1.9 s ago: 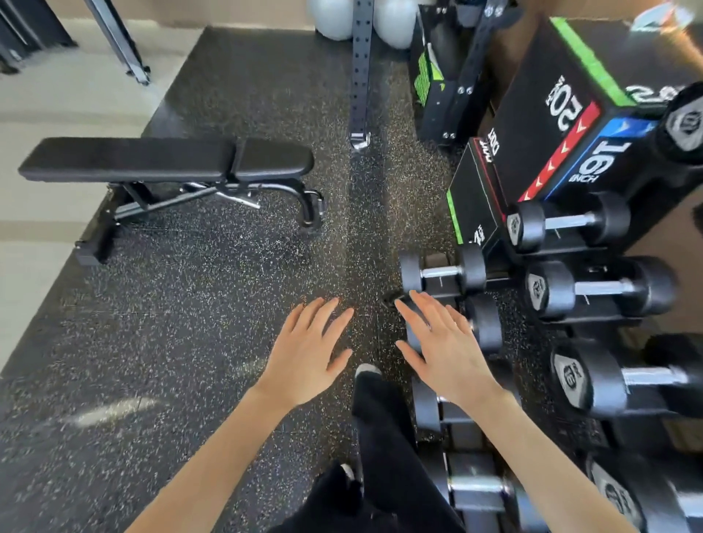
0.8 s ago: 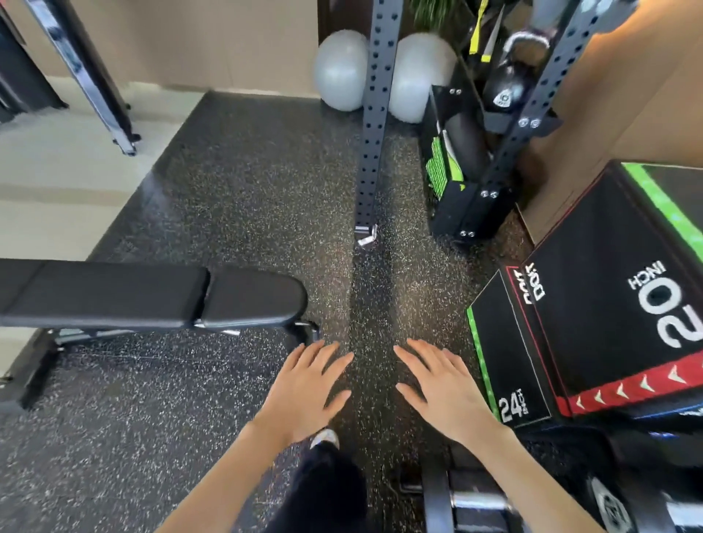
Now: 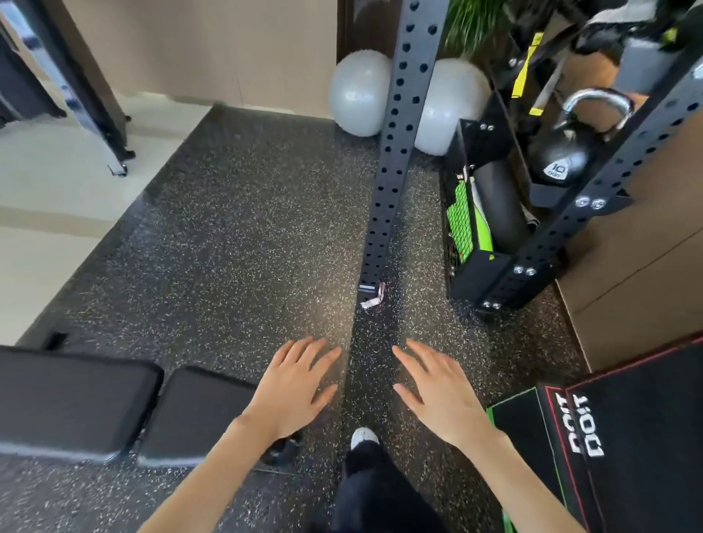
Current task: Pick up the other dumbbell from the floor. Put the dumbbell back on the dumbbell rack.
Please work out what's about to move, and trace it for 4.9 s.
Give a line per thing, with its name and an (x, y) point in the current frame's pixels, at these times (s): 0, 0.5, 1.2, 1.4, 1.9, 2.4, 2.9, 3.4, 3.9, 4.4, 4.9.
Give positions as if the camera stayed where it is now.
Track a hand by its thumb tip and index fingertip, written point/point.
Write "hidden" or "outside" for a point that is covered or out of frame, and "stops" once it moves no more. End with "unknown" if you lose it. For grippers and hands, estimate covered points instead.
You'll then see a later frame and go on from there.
left hand: (333, 383)/(332, 355) (337, 258)/(332, 240) (271, 131)/(271, 128) (273, 126)/(273, 124) (279, 67)/(281, 67) (296, 56)/(301, 60) (314, 31)/(321, 36) (351, 44)/(357, 50) (371, 118)/(376, 120) (379, 151)/(385, 153) (377, 148)/(385, 145)
right hand: (397, 380)/(400, 355) (381, 260)/(380, 238) (307, 131)/(311, 122) (303, 123)/(310, 123) (305, 74)/(310, 68) (317, 60)/(325, 57) (330, 36)/(340, 36) (365, 54)/(374, 52) (381, 115)/(390, 122) (386, 153)/(394, 153) (379, 153)/(386, 153)

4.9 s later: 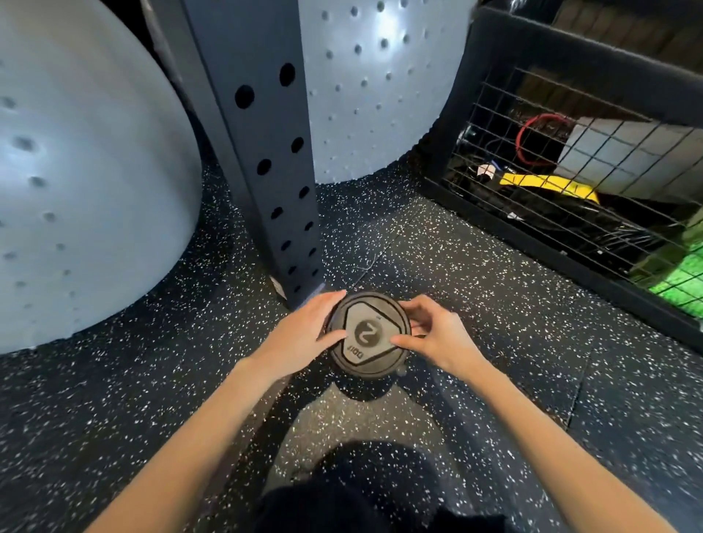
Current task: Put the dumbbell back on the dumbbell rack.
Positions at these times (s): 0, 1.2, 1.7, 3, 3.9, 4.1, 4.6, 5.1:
small black 2 kg dumbbell: (369, 336) (318, 377) (334, 391) hidden hidden hidden hidden hidden
left hand: (351, 331)/(349, 289) (259, 425)/(241, 381) (191, 456)/(176, 418) unknown
right hand: (391, 347)/(397, 314) (270, 400)/(273, 378) (269, 419)/(277, 397) unknown

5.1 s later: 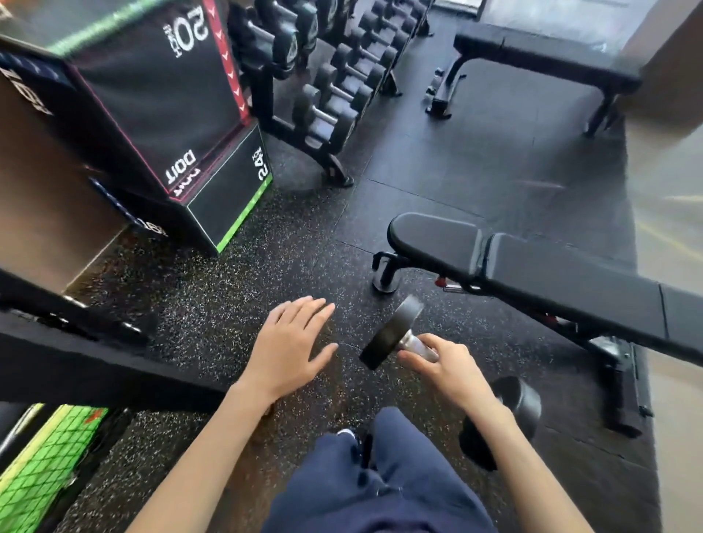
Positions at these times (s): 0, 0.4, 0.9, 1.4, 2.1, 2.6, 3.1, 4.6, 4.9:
small black 2 kg dumbbell: (446, 374) (426, 271) (413, 159) (384, 99) (397, 59) (429, 22) outside outside outside
left hand: (334, 342)/(327, 310) (340, 241)/(334, 222) (346, 135)/(340, 126) (323, 71)/(326, 67) (348, 38)/(353, 36) (385, 3)/(387, 3) outside outside outside
right hand: (397, 352)/(408, 349) (386, 257)/(398, 263) (381, 148)/(388, 155) (358, 89)/(368, 98) (375, 52)/(382, 63) (407, 14)/(413, 26) outside/(427, 2) outside outside

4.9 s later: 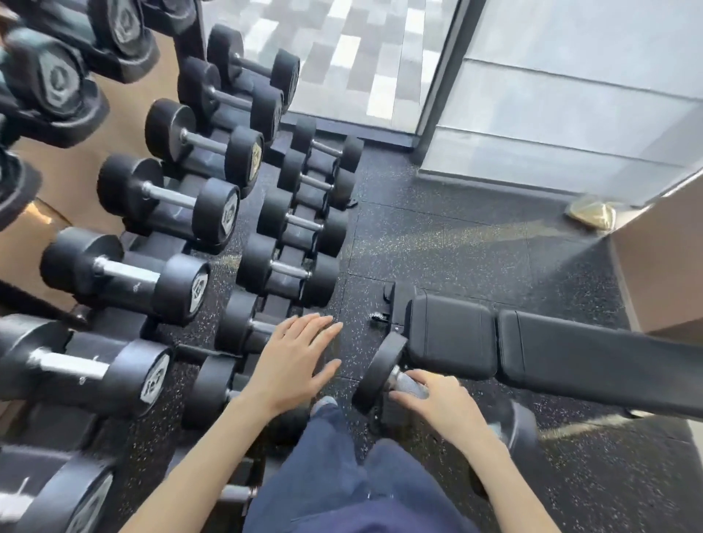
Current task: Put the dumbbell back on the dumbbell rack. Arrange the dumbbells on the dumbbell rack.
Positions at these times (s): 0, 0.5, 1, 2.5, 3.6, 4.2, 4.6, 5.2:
small black 2 kg dumbbell: (442, 407) (414, 306) (417, 212) outside outside outside outside outside
left hand: (336, 360)/(335, 328) (314, 292)/(313, 270) (346, 199)/(343, 187) (362, 11)/(352, 11) outside outside outside outside
right hand: (387, 391)/(397, 377) (371, 303)/(382, 303) (381, 210)/(386, 214) (391, 1)/(386, 6) outside outside outside outside

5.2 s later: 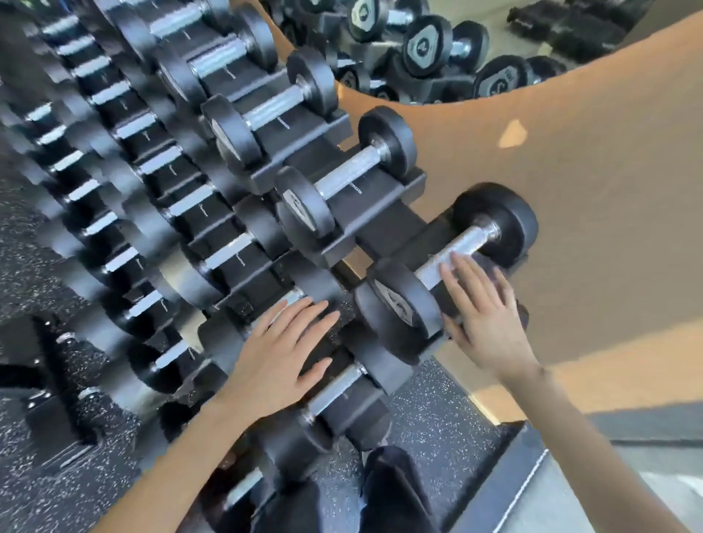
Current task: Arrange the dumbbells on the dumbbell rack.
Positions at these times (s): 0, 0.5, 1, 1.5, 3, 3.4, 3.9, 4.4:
small black 2 kg dumbbell: (453, 256) (453, 256) (453, 256) (453, 256) (447, 251) (440, 251) (433, 240) (439, 250)
left hand: (328, 356)/(328, 317) (261, 415)/(283, 365) outside/(184, 499) outside/(138, 525) (398, 282)/(413, 264) (368, 273)/(380, 261) (386, 273)/(397, 250) (368, 271)/(379, 265)
right hand: (442, 308)/(447, 266) (398, 480)/(419, 428) outside outside (409, 329)/(432, 321) (408, 330)/(431, 296) (412, 298)/(422, 271) (401, 303)/(432, 285)

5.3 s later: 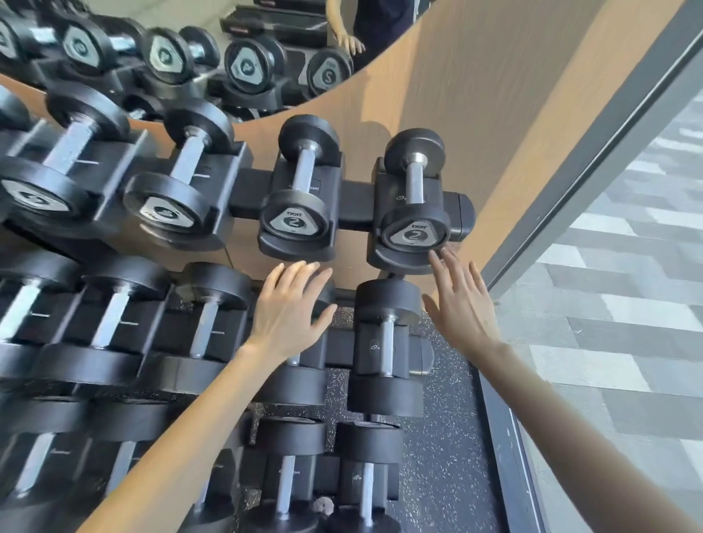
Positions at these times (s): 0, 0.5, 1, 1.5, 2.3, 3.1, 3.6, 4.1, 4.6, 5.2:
left hand: (328, 304)/(321, 276) (270, 415)/(259, 367) (230, 338)/(228, 299) (280, 213)/(282, 186) (271, 212)/(267, 202) (103, 333)/(102, 289) (104, 258)/(95, 215) (153, 212)/(153, 190) (157, 195)/(159, 176) (166, 224)/(164, 194)
right hand: (428, 297)/(436, 254) (391, 406)/(391, 357) (345, 347)/(347, 303) (319, 219)/(328, 193) (319, 214)/(321, 206) (243, 331)/(245, 280) (200, 238)/(190, 197) (124, 194)/(168, 184) (189, 204)/(209, 197) (142, 189)/(160, 177)

